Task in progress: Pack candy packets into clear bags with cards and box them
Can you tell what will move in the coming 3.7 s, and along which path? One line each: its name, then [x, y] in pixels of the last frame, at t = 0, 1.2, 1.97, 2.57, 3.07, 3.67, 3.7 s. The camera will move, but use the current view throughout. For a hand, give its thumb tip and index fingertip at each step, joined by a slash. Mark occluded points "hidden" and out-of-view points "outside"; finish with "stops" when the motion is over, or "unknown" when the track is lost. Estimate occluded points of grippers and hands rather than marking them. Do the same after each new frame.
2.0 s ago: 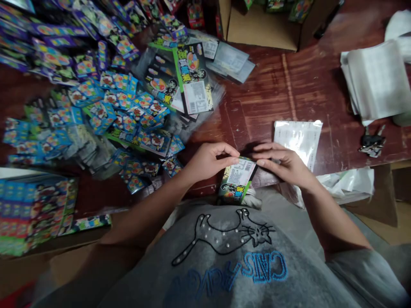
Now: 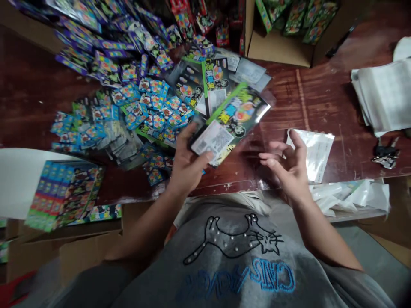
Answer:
clear bag with black and green card: [230, 125] [224, 185] [226, 190] [210, 190] [165, 187] [117, 184] [117, 184]
clear bag with black and green card: [217, 80] [217, 80] [217, 80] [217, 80] [220, 86] [213, 142] [219, 151]
left hand: [214, 151]/[198, 125] [216, 167]/[216, 157] [223, 175]/[223, 172] [197, 182]/[198, 168] unknown
right hand: [273, 159]/[297, 127] [239, 171]/[253, 135] [242, 174]/[239, 157] [213, 173]/[203, 168] [218, 89]/[237, 84] [220, 157]/[228, 141] [222, 158]/[231, 137]

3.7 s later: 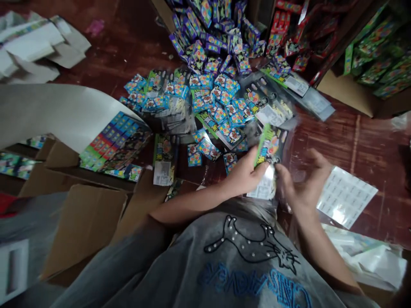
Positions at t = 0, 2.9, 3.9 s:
clear bag with black and green card: [268, 160] [242, 179] [242, 179]
left hand: [272, 166]/[275, 152] [281, 69]/[279, 64] [278, 150]/[281, 149]

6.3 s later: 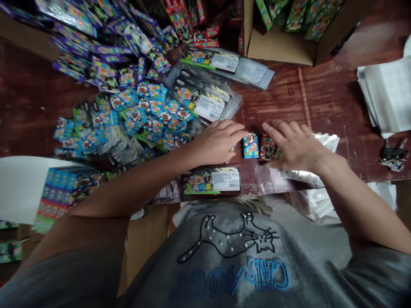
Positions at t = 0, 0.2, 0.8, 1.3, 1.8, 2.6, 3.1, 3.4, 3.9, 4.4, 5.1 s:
blue candy packet: [250, 146] [250, 146] [250, 146] [250, 146] [253, 148] [235, 142] [230, 179] [231, 178] [235, 177] [234, 175] [234, 173]
purple candy packet: [231, 154] [227, 152] [223, 147] [240, 134] [280, 130] [248, 143] [243, 178] [246, 175] [248, 177] [249, 176] [250, 173]
red candy packet: [268, 147] [269, 139] [268, 135] stops
left hand: [230, 151]/[245, 135] [220, 151]/[241, 140] [232, 137]/[225, 134] [238, 138]/[237, 124] [252, 156]/[261, 131] [227, 190]/[227, 163] [223, 195]/[216, 164] [223, 195]/[217, 164] [222, 192]/[216, 163] [220, 190]/[214, 161] [220, 198]/[217, 166]
right hand: [263, 158]/[266, 124] [261, 143]/[266, 122] [257, 136]/[275, 118] [249, 166]/[255, 117] [283, 128]/[280, 112] [238, 156]/[235, 126] [237, 198]/[224, 168] [244, 194]/[233, 162] [241, 190]/[231, 164] [242, 189]/[232, 159] [243, 184]/[230, 164]

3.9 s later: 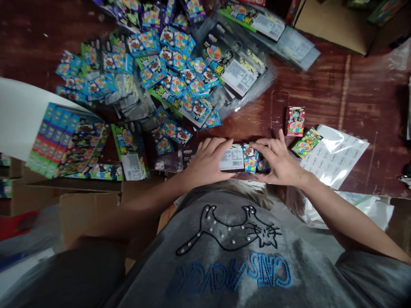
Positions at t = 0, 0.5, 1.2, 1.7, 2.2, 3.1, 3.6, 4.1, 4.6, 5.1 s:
clear bag with black and green card: [215, 159] [213, 157] [214, 160] [214, 160] [225, 162] [206, 159] [205, 163] [209, 163] [211, 163] [214, 167]
blue candy packet: [250, 158] [252, 156] [252, 154] [250, 156] [259, 132] [255, 133] [243, 146] [245, 157] [249, 154] [248, 166]
left hand: [230, 173]/[232, 140] [229, 170]/[230, 137] [227, 178]/[232, 144] [235, 155]/[232, 145] [220, 130]/[218, 136] [211, 172]/[207, 136] [216, 173]/[211, 139] [213, 173]/[215, 144] [216, 172]/[218, 141] [217, 175]/[223, 143]
right hand: [253, 174]/[249, 144] [255, 173]/[254, 138] [257, 168]/[249, 143] [254, 168]/[249, 145] [243, 155]/[247, 153] [247, 136]/[266, 116] [246, 141]/[245, 129] [247, 154]/[249, 148] [252, 151]/[254, 142] [248, 159]/[245, 152]

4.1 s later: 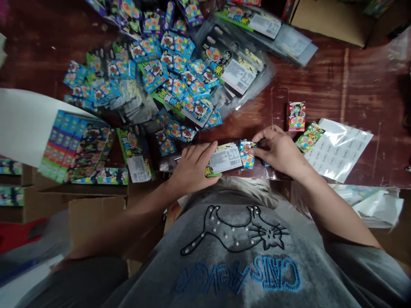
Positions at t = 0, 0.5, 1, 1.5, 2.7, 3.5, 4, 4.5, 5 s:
clear bag with black and green card: [212, 161] [214, 160] [217, 164] [213, 157] [226, 153] [227, 148] [223, 154] [229, 153] [232, 148]
blue candy packet: [247, 154] [251, 151] [250, 162] [237, 151] hidden hidden hidden hidden hidden
purple candy packet: hidden hidden hidden [269, 154] [242, 152] hidden hidden hidden hidden
red candy packet: [296, 116] [296, 116] [296, 116] [296, 116] [295, 116] [276, 123] [261, 153] [256, 151] hidden
green candy packet: [310, 138] [310, 138] [310, 138] [310, 138] [310, 138] [290, 132] [276, 153] [269, 152] [285, 126]
left hand: [216, 172]/[217, 143] [219, 171]/[220, 139] [220, 174]/[224, 141] [222, 172]/[224, 139] [238, 162]/[247, 147] [241, 162]/[248, 132] [237, 167]/[241, 136] [241, 167]/[247, 139] [242, 160]/[245, 127]
right hand: [248, 151]/[251, 144] [254, 147]/[255, 138] [250, 155]/[247, 148] [263, 173]/[260, 135] [287, 138]/[292, 93] [272, 146]/[279, 108] [262, 168]/[257, 142] [272, 166]/[263, 138] [275, 151]/[270, 114]

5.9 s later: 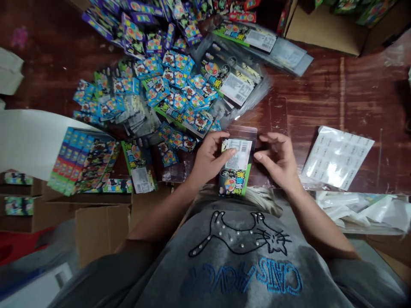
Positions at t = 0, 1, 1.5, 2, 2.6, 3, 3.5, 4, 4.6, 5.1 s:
clear bag with black and green card: [236, 165] [237, 168] [263, 173] [278, 180] [267, 170] [250, 167] [239, 170] [236, 172] [234, 173] [229, 170]
left hand: [238, 153]/[231, 138] [239, 138]/[237, 139] [276, 150]/[271, 150] [305, 164]/[304, 164] [277, 151]/[284, 150] [260, 140]/[261, 138] [244, 143]/[247, 143] [242, 151]/[241, 148] [242, 150]/[243, 148] [230, 149]/[221, 138]
right hand: [254, 156]/[261, 134] [252, 140]/[255, 143] [323, 140]/[316, 130] [342, 132]/[339, 135] [308, 144]/[312, 120] [275, 144]/[306, 101] [261, 144]/[300, 103] [261, 151]/[285, 102] [246, 150]/[248, 113] [248, 166]/[279, 125]

